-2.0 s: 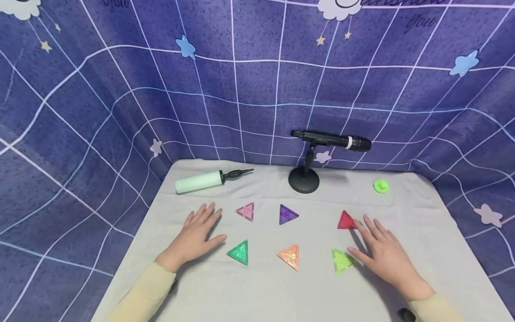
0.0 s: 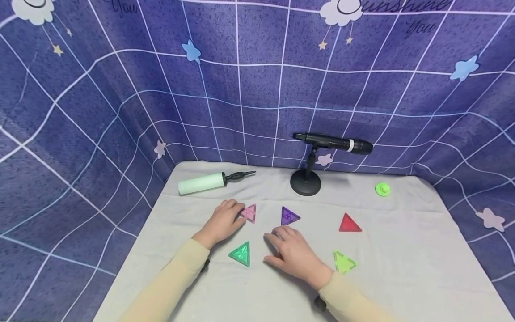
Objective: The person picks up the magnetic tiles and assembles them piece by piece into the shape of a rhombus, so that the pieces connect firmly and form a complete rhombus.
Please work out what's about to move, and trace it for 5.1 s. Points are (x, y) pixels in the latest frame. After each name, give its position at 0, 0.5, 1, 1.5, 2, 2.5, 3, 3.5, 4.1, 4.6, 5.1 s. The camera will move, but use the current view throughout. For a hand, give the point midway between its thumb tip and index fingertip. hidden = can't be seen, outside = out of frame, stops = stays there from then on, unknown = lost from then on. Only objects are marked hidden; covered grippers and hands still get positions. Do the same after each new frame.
pink triangular magnetic tile: (250, 213) (250, 213) (250, 213) (247, 214) (245, 217) (244, 219) stops
dark green triangular magnetic tile: (242, 254) (242, 254) (238, 255) (239, 254) (241, 243) (243, 234) (245, 231) stops
left hand: (239, 212) (242, 212) (243, 213) (240, 214) (234, 218) (234, 224) (233, 227) (228, 233) stops
right hand: (260, 246) (237, 255) (237, 256) (237, 252) (239, 242) (240, 234) (241, 231) (243, 231) (244, 229) (269, 216) (286, 217)

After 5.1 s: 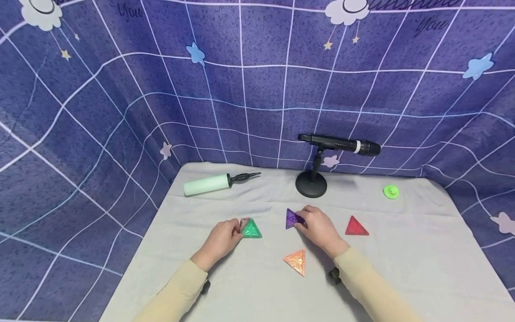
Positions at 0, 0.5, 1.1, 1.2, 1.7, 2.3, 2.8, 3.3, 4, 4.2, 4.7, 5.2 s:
purple triangular magnetic tile: (292, 218) (292, 218) (291, 220) (290, 221) (285, 224) (273, 225) (265, 225) (260, 225) (256, 226) stops
right hand: (291, 219) (291, 220) (293, 221) (293, 222) (287, 226) (274, 232) (266, 233) (260, 234) (254, 233) stops

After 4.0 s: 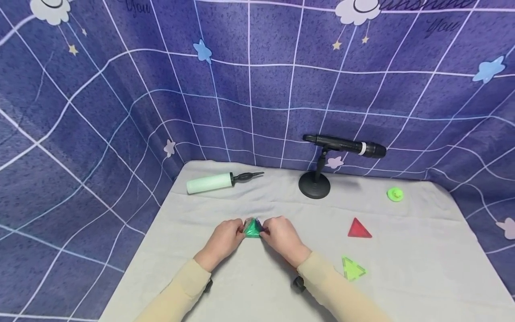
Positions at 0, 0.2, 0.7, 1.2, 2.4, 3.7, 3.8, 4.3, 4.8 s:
orange triangular magnetic tile: (299, 262) (299, 262) (299, 262) (299, 262) (299, 262) (302, 263) (301, 263) (299, 258) (294, 243)
red triangular magnetic tile: (358, 230) (358, 230) (358, 230) (358, 230) (358, 230) (358, 230) (357, 231) (346, 232) (328, 236)
left hand: (238, 234) (238, 235) (238, 235) (238, 235) (275, 255) (287, 260) (288, 260) (285, 257) (281, 246)
right hand: (257, 233) (257, 234) (257, 235) (256, 234) (312, 226) (346, 228) (345, 228) (334, 230) (316, 234)

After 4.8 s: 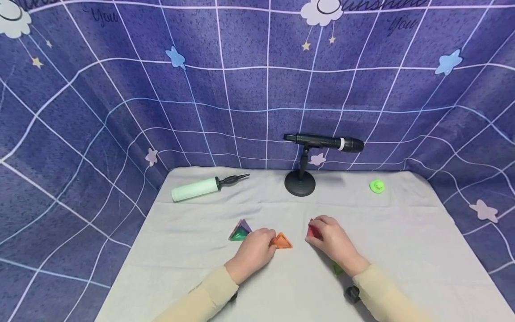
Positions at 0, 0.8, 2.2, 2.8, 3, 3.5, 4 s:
orange triangular magnetic tile: (282, 241) (279, 230) stops
red triangular magnetic tile: (314, 233) (291, 235) (285, 236) stops
right hand: (303, 231) (281, 235) (285, 238) (313, 251) (318, 255) (331, 264) (336, 263)

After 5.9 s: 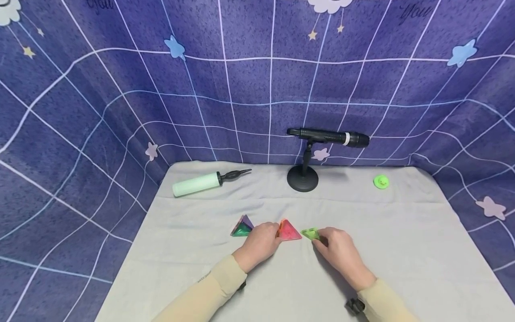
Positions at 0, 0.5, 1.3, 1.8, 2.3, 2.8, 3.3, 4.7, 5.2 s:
dark green triangular magnetic tile: (241, 230) (241, 230) (241, 230) (241, 230) (241, 230) (241, 230) (241, 230) (249, 234) (255, 234)
lime green triangular magnetic tile: (311, 234) (301, 230) (294, 224) (293, 225) (292, 226) (293, 227) (293, 227) (298, 232) (299, 235)
left hand: (274, 237) (274, 238) (275, 237) (275, 237) (275, 238) (266, 233) (234, 211) (240, 224) (241, 227)
right hand: (311, 241) (300, 239) (291, 232) (291, 232) (292, 234) (290, 224) (291, 217) (293, 225) (297, 233)

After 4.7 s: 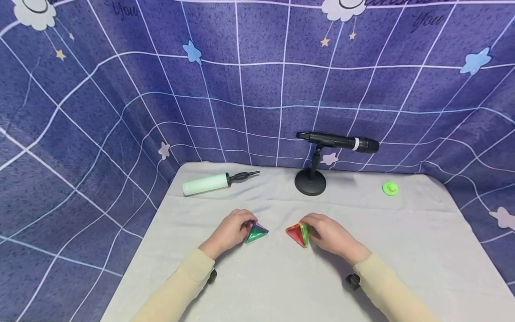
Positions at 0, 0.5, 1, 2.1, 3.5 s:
pink triangular magnetic tile: (250, 229) (253, 232) (260, 236) (276, 239) (283, 240)
dark green triangular magnetic tile: (257, 234) (262, 235) (267, 234) (283, 234) (289, 236)
purple triangular magnetic tile: (259, 227) (260, 227) (261, 228) (277, 229) (281, 230)
left hand: (247, 224) (248, 228) (252, 232) (269, 234) (276, 234)
right hand: (300, 228) (304, 235) (306, 239) (297, 237) (296, 235)

